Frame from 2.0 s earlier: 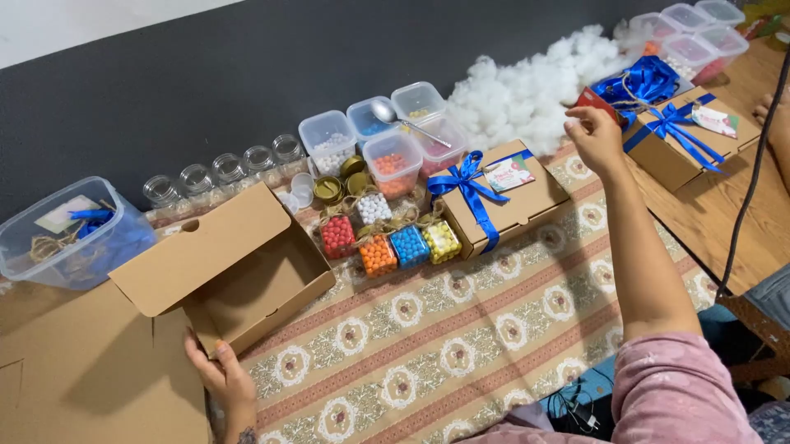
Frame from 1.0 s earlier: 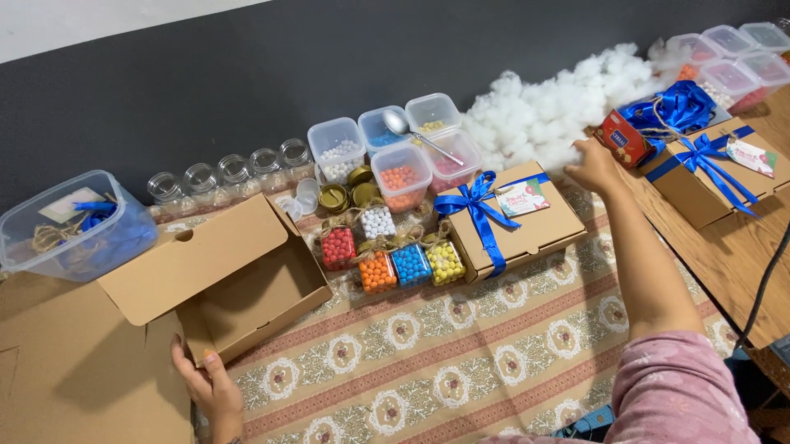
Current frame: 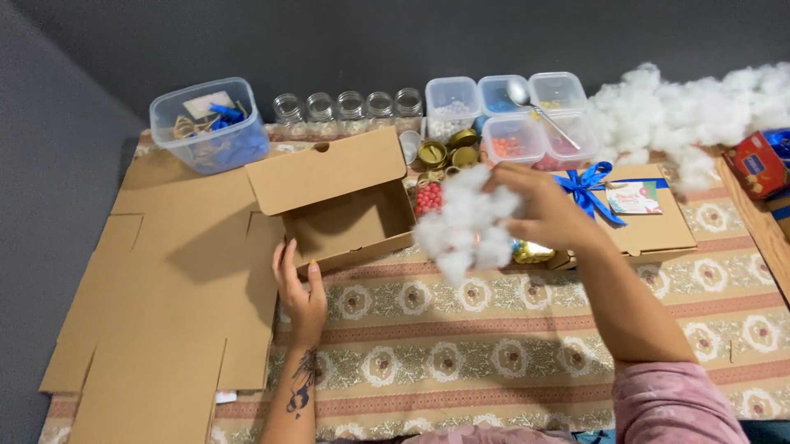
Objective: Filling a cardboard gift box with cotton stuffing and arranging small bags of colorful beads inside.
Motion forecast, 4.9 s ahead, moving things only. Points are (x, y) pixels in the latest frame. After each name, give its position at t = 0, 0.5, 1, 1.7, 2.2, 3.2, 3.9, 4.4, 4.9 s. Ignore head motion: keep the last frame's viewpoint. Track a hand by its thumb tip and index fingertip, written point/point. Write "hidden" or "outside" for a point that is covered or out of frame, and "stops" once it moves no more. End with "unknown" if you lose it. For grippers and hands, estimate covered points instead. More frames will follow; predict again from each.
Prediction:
large clump of white cotton: (467, 224) (328, 219) (347, 221) (355, 223) (362, 225) (354, 231) (367, 230) (353, 228) (349, 232)
left hand: (310, 264)/(294, 240) (319, 243)/(313, 225) (354, 233)/(358, 237) (342, 239)/(334, 237) (354, 236)/(352, 232) (347, 226)/(350, 228) (360, 223)/(361, 220) (339, 236)/(340, 234) (345, 232)/(350, 228)
right hand: (488, 226)/(485, 200) (348, 224)/(347, 196) (373, 228)/(370, 225) (386, 230)/(388, 230) (379, 217)/(377, 212) (372, 214)/(353, 198) (409, 225)/(405, 223) (386, 231)/(384, 224) (372, 236)/(368, 227)

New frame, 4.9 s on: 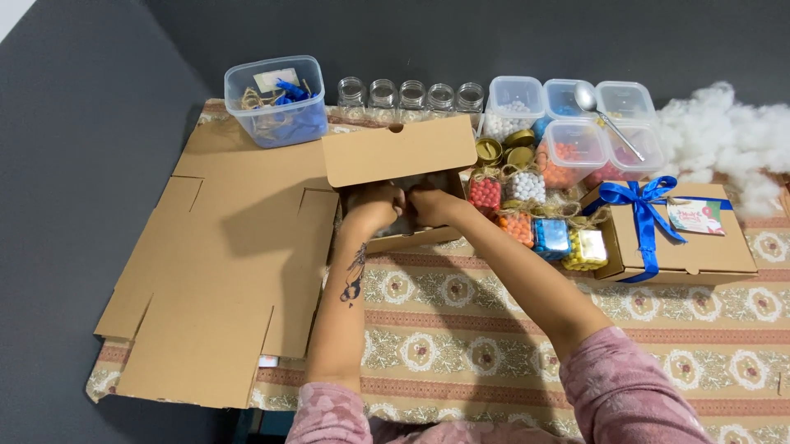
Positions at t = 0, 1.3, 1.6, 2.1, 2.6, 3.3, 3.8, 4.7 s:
large clump of white cotton: (399, 215) (404, 210) (413, 210) (405, 212) (407, 216) stops
left hand: (398, 212)/(402, 210) (379, 210)/(378, 209) (391, 211)/(399, 203) (383, 213)/(382, 211) (372, 218)/(370, 219) (393, 210)/(399, 200) (389, 216)/(391, 215) (402, 223)/(398, 221)
right hand: (419, 222)/(415, 212) (422, 201)/(424, 196) (414, 186)/(411, 176) (416, 186)/(408, 178) (386, 213)/(384, 210) (415, 186)/(409, 172) (422, 184)/(416, 171) (430, 190)/(425, 185)

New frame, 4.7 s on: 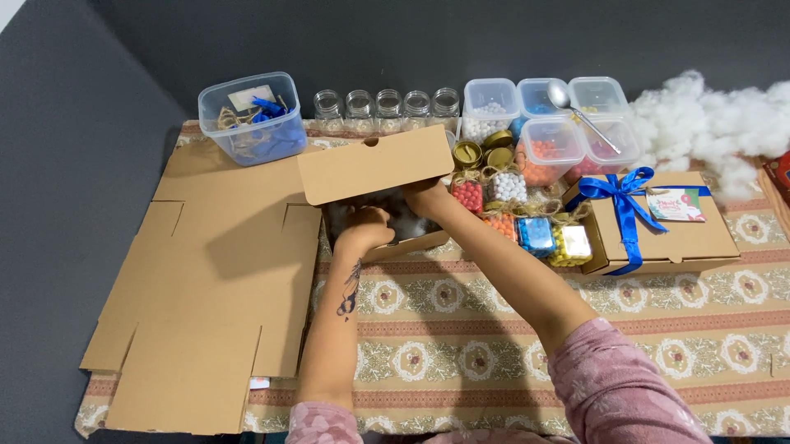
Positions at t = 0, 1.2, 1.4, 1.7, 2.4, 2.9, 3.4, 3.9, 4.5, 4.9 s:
large clump of white cotton: (401, 221) (370, 215) (371, 213) (396, 214) (392, 210) (389, 209) (370, 214) stops
second clump of white cotton: hidden hidden hidden hidden hidden (694, 99) (694, 99) (693, 104) (774, 69) (742, 118)
left hand: (391, 232)/(387, 229) (436, 230)/(404, 253) (436, 233)/(404, 251) (405, 210)/(410, 211) (384, 226)/(380, 214) (396, 220)/(391, 208) (395, 258)/(395, 236) (388, 256)/(385, 232) stops
right hand: (417, 195)/(412, 191) (399, 185)/(397, 183) (396, 179)/(393, 176) (399, 169)/(393, 166) (441, 219)/(420, 213) (692, 167)/(670, 156) (666, 117)/(675, 83) (672, 123)/(662, 111) (764, 81)/(784, 74) (722, 129)/(747, 111)

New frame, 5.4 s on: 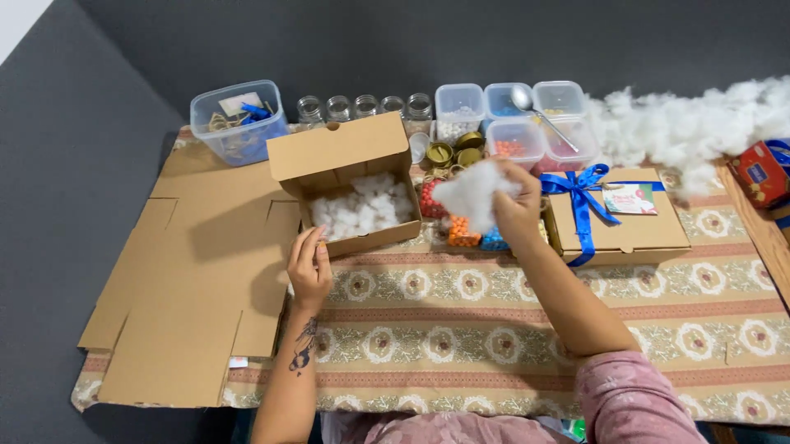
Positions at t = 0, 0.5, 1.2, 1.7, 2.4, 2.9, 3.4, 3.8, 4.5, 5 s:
second clump of white cotton: (473, 194) (337, 204) (364, 189) (355, 199) (353, 201) (353, 202) (364, 199) (358, 200) (368, 198) (353, 192)
left hand: (319, 244)/(324, 227) (313, 242)/(311, 223) (331, 200)/(329, 178) (344, 208)/(335, 204) (331, 212)/(334, 212) (333, 204)/(334, 188) (336, 207)/(335, 193) (352, 220)/(357, 220) (359, 215)/(362, 211) (372, 214)/(376, 212)
right hand: (494, 199)/(484, 174) (350, 207)/(347, 175) (385, 170)/(375, 165) (378, 210)/(379, 214) (379, 211)/(380, 214) (366, 196)/(366, 196) (390, 175)/(378, 165) (390, 213)/(392, 218) (379, 187)/(368, 182) (401, 218)/(403, 215)

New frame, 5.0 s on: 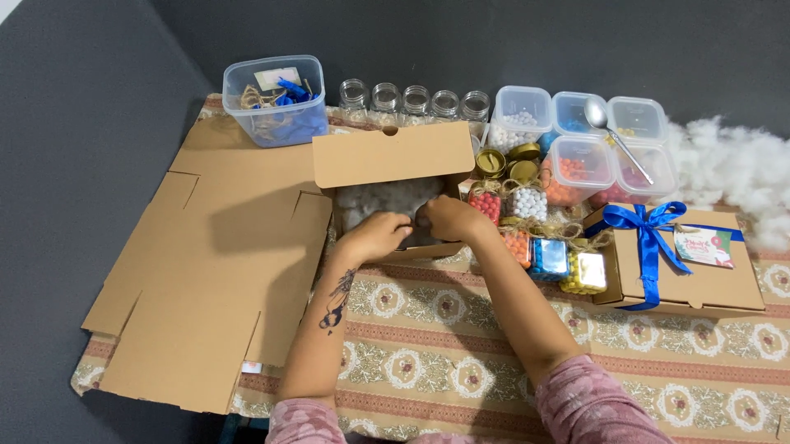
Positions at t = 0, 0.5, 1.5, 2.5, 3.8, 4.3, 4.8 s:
left hand: (408, 231)/(410, 226) (370, 233)/(372, 230) (374, 210)/(376, 198) (383, 239)/(368, 246) (444, 229)/(437, 230) (430, 209)/(421, 207) (418, 220)/(414, 206)
right hand: (435, 233)/(436, 229) (422, 230)/(422, 231) (428, 209)/(431, 210) (413, 225)/(415, 228) (501, 200)/(465, 187) (508, 196)/(473, 181) (509, 198)/(475, 181)

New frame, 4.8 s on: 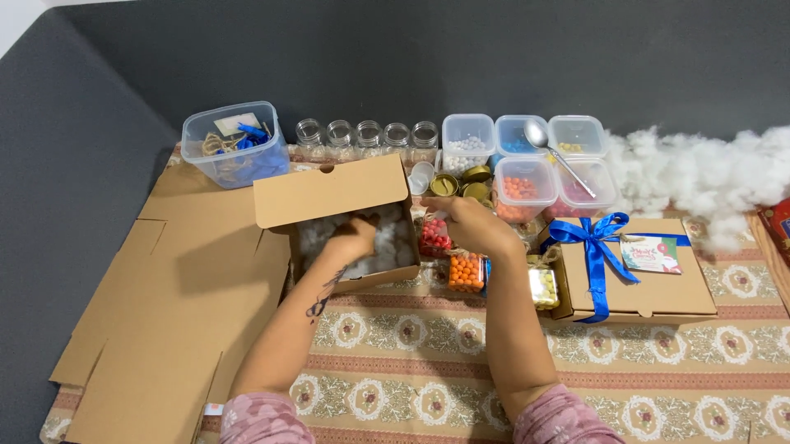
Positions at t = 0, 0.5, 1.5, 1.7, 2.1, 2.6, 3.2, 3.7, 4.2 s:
small tuft of white cotton: hidden hidden (448, 240) (492, 287) (600, 367) (617, 356) (603, 352) (589, 348) (589, 348)
small jar of yellow beads: (542, 286) (542, 286) (542, 286) (542, 286) (542, 286) (542, 286) (539, 289) (552, 278) (377, 249)
left hand: (381, 245)/(377, 232) (380, 262)/(382, 248) (365, 283)/(354, 274) (363, 285)/(357, 267) (344, 293)/(335, 279) (347, 291)/(349, 271) (378, 289)/(366, 250) (364, 285)/(360, 267) (323, 276)/(328, 267)
right hand: (450, 220)/(420, 206) (450, 219)/(422, 205) (435, 243)/(419, 221) (455, 302)/(450, 260) (605, 374)/(582, 364) (618, 359)/(608, 333) (551, 325)/(554, 272) (556, 312)/(561, 253) (392, 274)/(365, 232)

